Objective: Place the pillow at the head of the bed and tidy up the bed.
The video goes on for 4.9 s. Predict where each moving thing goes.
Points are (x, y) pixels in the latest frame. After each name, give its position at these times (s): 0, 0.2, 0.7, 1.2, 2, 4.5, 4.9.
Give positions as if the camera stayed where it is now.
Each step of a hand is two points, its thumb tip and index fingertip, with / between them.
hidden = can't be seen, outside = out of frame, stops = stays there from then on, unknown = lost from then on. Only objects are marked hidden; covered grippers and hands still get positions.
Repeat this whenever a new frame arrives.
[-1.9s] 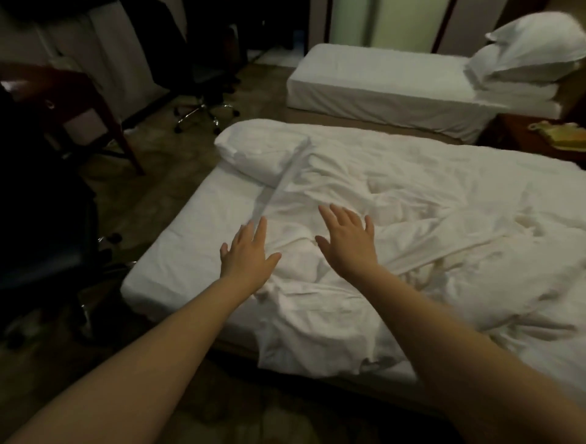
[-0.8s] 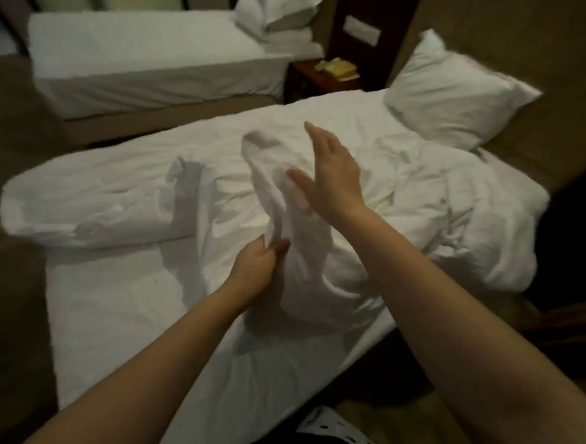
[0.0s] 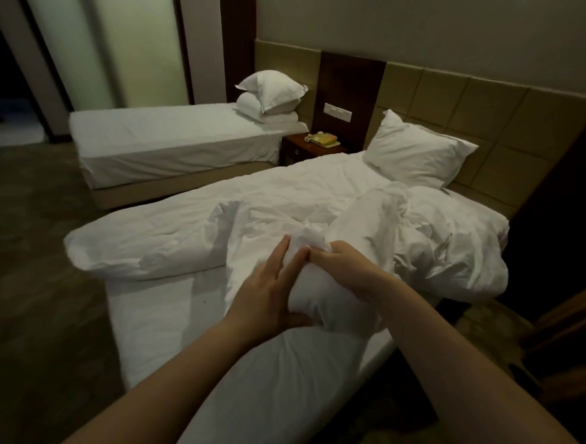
white duvet: (307, 224) (319, 235) (357, 262) (336, 269) (337, 298) (348, 323) (341, 323)
left hand: (325, 323)/(309, 240) (346, 325)/(353, 266) (409, 417)/(395, 413) outside/(366, 436) outside unknown
right hand: (303, 246)/(305, 255) (352, 272)/(359, 279) outside/(394, 353) outside/(405, 429) outside outside outside

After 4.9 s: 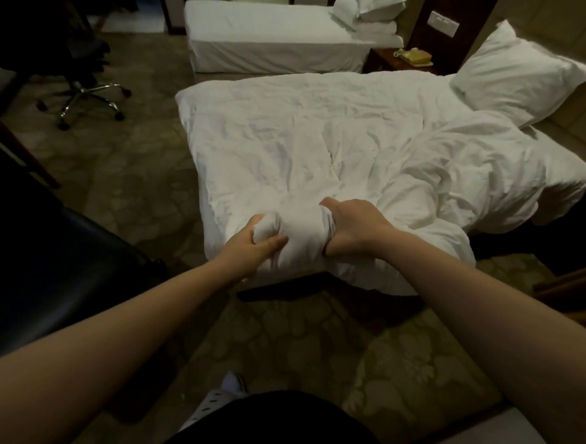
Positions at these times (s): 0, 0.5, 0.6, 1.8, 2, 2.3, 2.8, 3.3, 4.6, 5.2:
white duvet: (343, 165) (316, 185) (314, 184) (326, 163) (340, 151) (336, 140) (334, 170) (334, 170) (334, 170) (558, 113)
left hand: (289, 230)/(277, 215) (231, 312)/(242, 315) (230, 298)/(238, 295) (257, 219)/(263, 201) (267, 196)/(276, 188) (274, 156)/(282, 147) (278, 87)/(280, 73) (423, 129)/(427, 118) (538, 177)/(526, 162) (576, 147)/(558, 145)
right hand: (324, 250)/(324, 216) (277, 320)/(271, 284) (275, 311)/(269, 275) (298, 239)/(305, 196) (322, 240)/(322, 212) (333, 194)/(345, 194) (294, 112)/(293, 92) (446, 146)/(447, 131) (535, 177)/(542, 177) (583, 132)/(580, 134)

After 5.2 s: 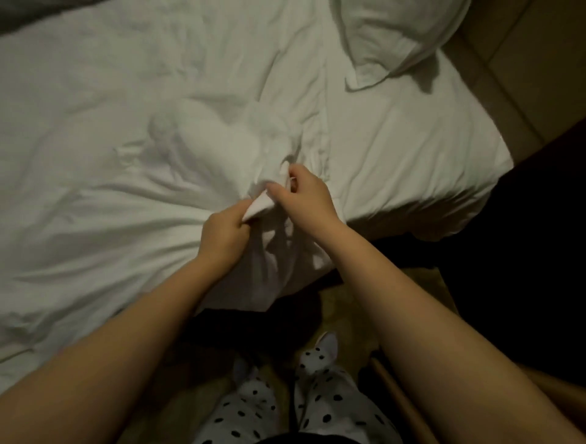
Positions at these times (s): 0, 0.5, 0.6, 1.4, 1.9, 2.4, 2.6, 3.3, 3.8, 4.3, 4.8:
white duvet: (151, 156) outside outside outside outside outside outside outside outside outside (1, 200)
left hand: (245, 222)/(255, 197) (143, 299)/(174, 246) (119, 334)/(154, 267) outside (122, 311)/(124, 313) (114, 368)/(135, 351) (98, 388)/(127, 366) (113, 364)/(118, 325) (157, 302)/(159, 292) (163, 265)/(169, 259) (166, 239)/(187, 244)
right hand: (268, 180)/(275, 179) (185, 247)/(186, 217) (168, 255)/(143, 221) (38, 268)/outside (74, 343)/(35, 259) (152, 319)/(163, 312) (137, 319)/(131, 317) (137, 333)/(121, 333) (197, 314)/(175, 280) (160, 297)/(158, 265) (193, 236)/(186, 233)

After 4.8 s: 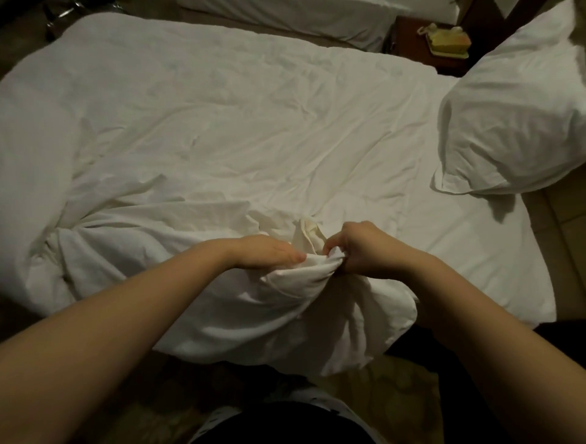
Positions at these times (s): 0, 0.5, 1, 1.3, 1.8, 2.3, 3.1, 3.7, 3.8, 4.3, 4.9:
white duvet: (215, 174) (209, 182) (185, 204) (174, 216) (172, 269) (238, 312) (282, 357) (248, 285) (255, 273) (209, 241) (230, 267)
left hand: (313, 258)/(303, 263) (320, 330)/(321, 329) (300, 355)/(314, 352) (336, 305)/(340, 288) (416, 345)/(422, 348) (462, 370)/(501, 364) (535, 378)/(524, 327) (495, 368)/(455, 341) (514, 341)/(473, 342) (376, 252)/(343, 194) (424, 305)/(391, 296)
right hand: (327, 264)/(319, 258) (362, 260)/(370, 240) (319, 290)/(322, 292) (377, 271)/(375, 256) (434, 301)/(419, 294) (440, 290)/(397, 301) (459, 434)/(453, 306) outside outside (451, 330)/(443, 315) (387, 422)/(437, 294)

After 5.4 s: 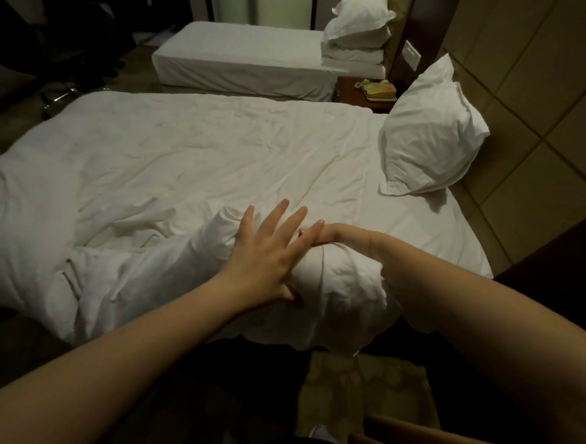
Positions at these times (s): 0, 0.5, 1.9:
white duvet: (197, 201) (204, 199) (211, 202)
left hand: (292, 319)/(312, 229) (301, 269)/(298, 238) (284, 307)/(285, 288)
right hand: (303, 252)/(291, 233) (295, 248)/(298, 257) (320, 325)/(287, 257)

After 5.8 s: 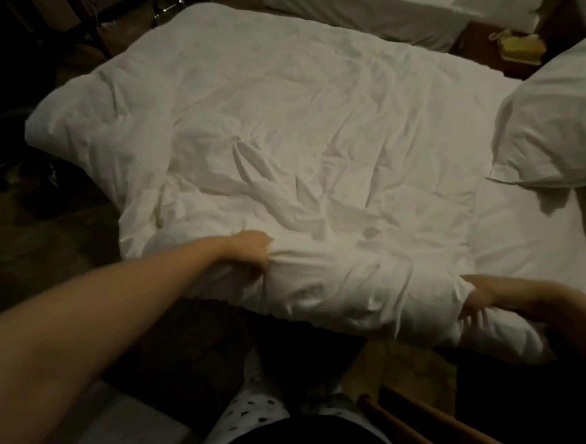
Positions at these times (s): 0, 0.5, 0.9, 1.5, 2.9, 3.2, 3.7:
white duvet: (275, 174) (376, 106) (417, 41) (291, 149) (291, 149) (234, 87) (225, 81)
left hand: (263, 274)/(264, 263) (357, 96)/(360, 89) outside (342, 54)/(349, 31) (222, 132)/(223, 99) (236, 138)/(233, 108) (215, 118)/(229, 116)
right hand: (449, 328)/(430, 307) (526, 178)/(526, 137) outside (412, 67)/(416, 39) (243, 133)/(243, 107) (241, 120)/(246, 119) (216, 143)/(236, 120)

